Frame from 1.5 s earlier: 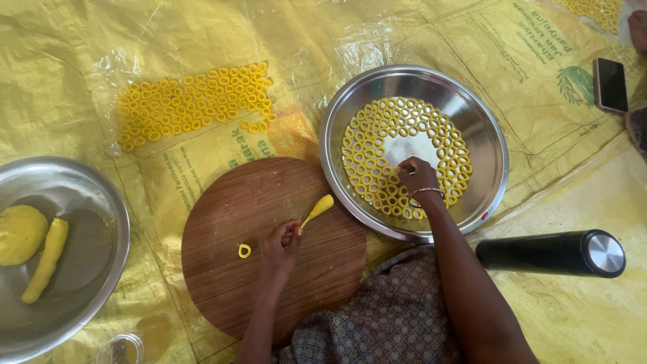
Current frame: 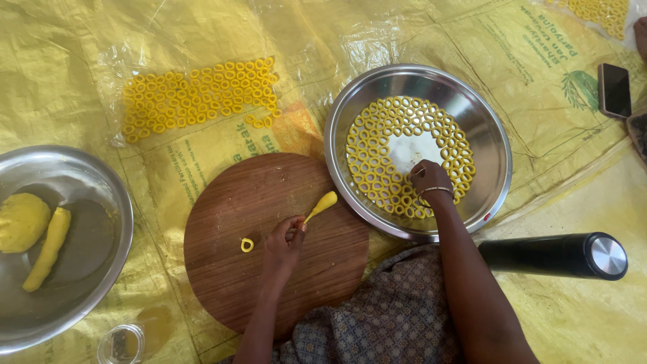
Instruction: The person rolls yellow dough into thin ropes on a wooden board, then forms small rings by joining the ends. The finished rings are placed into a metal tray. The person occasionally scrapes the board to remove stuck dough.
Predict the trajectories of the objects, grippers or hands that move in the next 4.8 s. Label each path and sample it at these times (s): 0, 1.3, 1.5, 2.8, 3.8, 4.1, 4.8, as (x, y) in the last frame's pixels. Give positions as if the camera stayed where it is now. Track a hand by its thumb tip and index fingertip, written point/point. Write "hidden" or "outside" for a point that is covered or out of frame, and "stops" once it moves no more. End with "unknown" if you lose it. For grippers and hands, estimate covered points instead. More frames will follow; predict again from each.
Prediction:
small yellow dough ring: (247, 245) (247, 245) (247, 245) (247, 245) (300, 230) (331, 202) hidden
left hand: (304, 225)/(301, 218) (304, 227)/(302, 218) (304, 227)/(302, 218) (245, 251)/(243, 235) (299, 233)/(296, 225) stops
right hand: (409, 178)/(414, 174) (416, 177)/(413, 176) (418, 177)/(413, 176) (322, 231)/(313, 221) (303, 231)/(300, 226) (333, 208)/(331, 196) (418, 176)/(420, 173)

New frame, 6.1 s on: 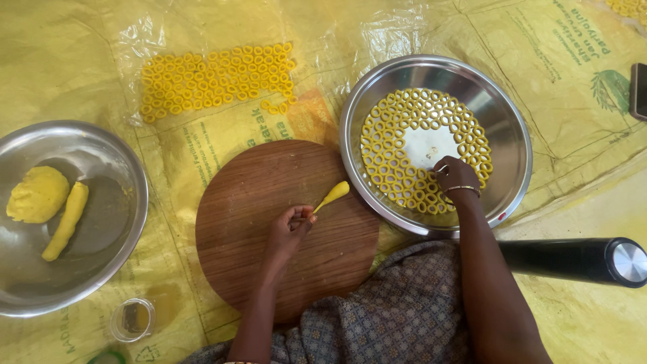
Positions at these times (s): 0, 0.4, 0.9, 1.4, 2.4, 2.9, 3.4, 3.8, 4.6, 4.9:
tapered yellow dough piece: (335, 194) (335, 193) (335, 194) (341, 206) (376, 309) (376, 309) (376, 309) (376, 309) (302, 239) (254, 273)
left hand: (316, 217)/(313, 210) (315, 216)/(313, 209) (312, 216)/(310, 209) (324, 224)/(324, 220) outside outside outside outside (254, 223)/(249, 212) (250, 224)/(246, 221)
right hand: (440, 172)/(437, 169) (439, 173)/(437, 170) (438, 174)/(438, 170) (418, 181)/(414, 175) (374, 240)/(374, 230) (375, 239)/(375, 230) (374, 231)/(376, 224) (374, 234)/(375, 224) (334, 187)/(322, 178) (316, 215)/(305, 201)

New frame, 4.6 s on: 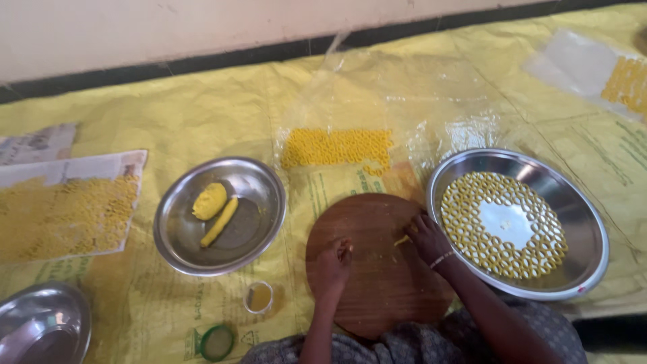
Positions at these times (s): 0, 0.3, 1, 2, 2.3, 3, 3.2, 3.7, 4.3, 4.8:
tapered yellow dough piece: (403, 240) (376, 244) hidden (362, 241) (375, 247) (383, 237) (386, 239) stops
left hand: (350, 248)/(347, 240) (345, 250)/(341, 248) (348, 248)/(345, 241) (349, 250)/(347, 244) (350, 249)/(348, 244) (348, 254)/(346, 248) (348, 253)/(346, 248) (349, 255)/(347, 250) stops
right hand: (413, 239)/(405, 229) (397, 257)/(389, 243) (352, 247)/(352, 218) (364, 263)/(363, 235) (371, 290)/(371, 259) (370, 260)/(369, 235) (375, 269)/(373, 242) (375, 265)/(375, 237) (380, 275)/(381, 244) (377, 266)/(381, 237)

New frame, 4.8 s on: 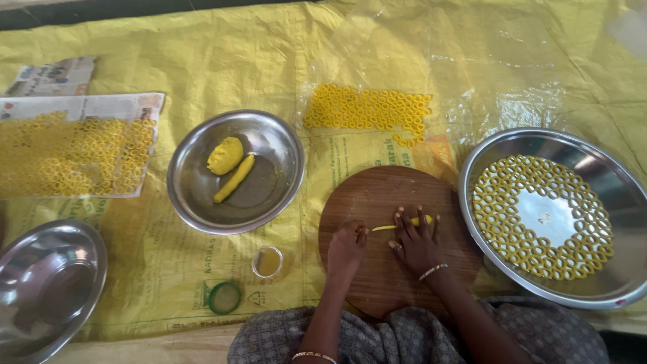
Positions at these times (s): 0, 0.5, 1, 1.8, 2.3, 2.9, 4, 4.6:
tapered yellow dough piece: (412, 222) (415, 218) (419, 218) (426, 232) (424, 225) (424, 228) (424, 220) (425, 221)
left hand: (365, 231)/(363, 228) (366, 229)/(364, 224) (366, 231)/(364, 224) (370, 232)/(366, 228) (365, 232)/(363, 227) (366, 234)/(362, 231) (375, 238)/(380, 228) (391, 232)/(390, 232)
right hand: (391, 243)/(399, 214) (393, 238)/(401, 208) (398, 238)/(407, 209) (410, 263)/(418, 232) (410, 253)/(418, 223) (413, 258)/(420, 227) (426, 243)/(422, 230) (403, 247)/(406, 233)

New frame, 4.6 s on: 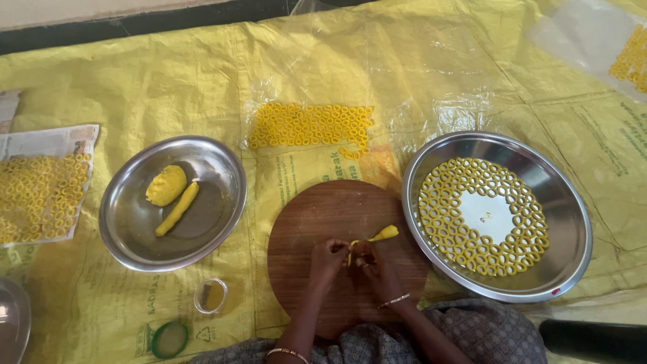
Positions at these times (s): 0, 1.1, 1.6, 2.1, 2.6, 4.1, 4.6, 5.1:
tapered yellow dough piece: (381, 235) (384, 238) (385, 237) (391, 236) (391, 235) (383, 237) (378, 241) (350, 262)
small yellow dough ring: hidden (360, 248) (357, 250) (359, 252) hidden (308, 243) (294, 245) (294, 245)
left hand: (348, 248)/(348, 247) (353, 244)/(355, 240) (357, 244)/(357, 244) (359, 251)/(359, 248) (355, 254)/(353, 243) (305, 242)/(305, 241) (290, 240)/(288, 241) (290, 240)/(289, 241)
right hand: (361, 263)/(363, 248) (370, 251)/(365, 245) (364, 250)/(362, 247) (371, 255)/(366, 242) (368, 257)/(363, 245) (400, 241)/(392, 224) (394, 249)/(383, 233) (364, 269)/(357, 250)

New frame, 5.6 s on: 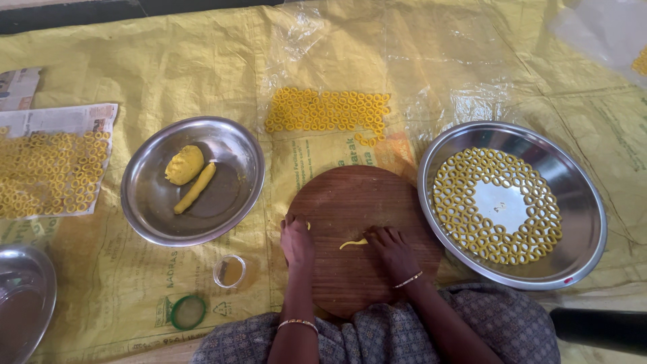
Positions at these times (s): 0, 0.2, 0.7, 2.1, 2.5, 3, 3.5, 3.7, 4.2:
tapered yellow dough piece: (359, 243) (361, 241) (353, 243) (367, 234) (367, 232) (373, 239) (375, 240) (371, 231) (369, 234)
left hand: (301, 230)/(304, 224) (302, 230)/(302, 223) (311, 216)/(309, 209) (319, 217)/(320, 209) (320, 216)/(318, 206) (322, 218)/(320, 210) (323, 217)/(320, 207) (323, 219)/(319, 209) (325, 221)/(321, 213)
right hand: (380, 253)/(367, 231) (381, 255)/(367, 229) (353, 262)/(358, 230) (354, 255)/(359, 222) (355, 252)/(361, 221) (362, 264)/(368, 233) (365, 266)/(371, 234) (361, 248)/(368, 216) (365, 249)/(371, 217)

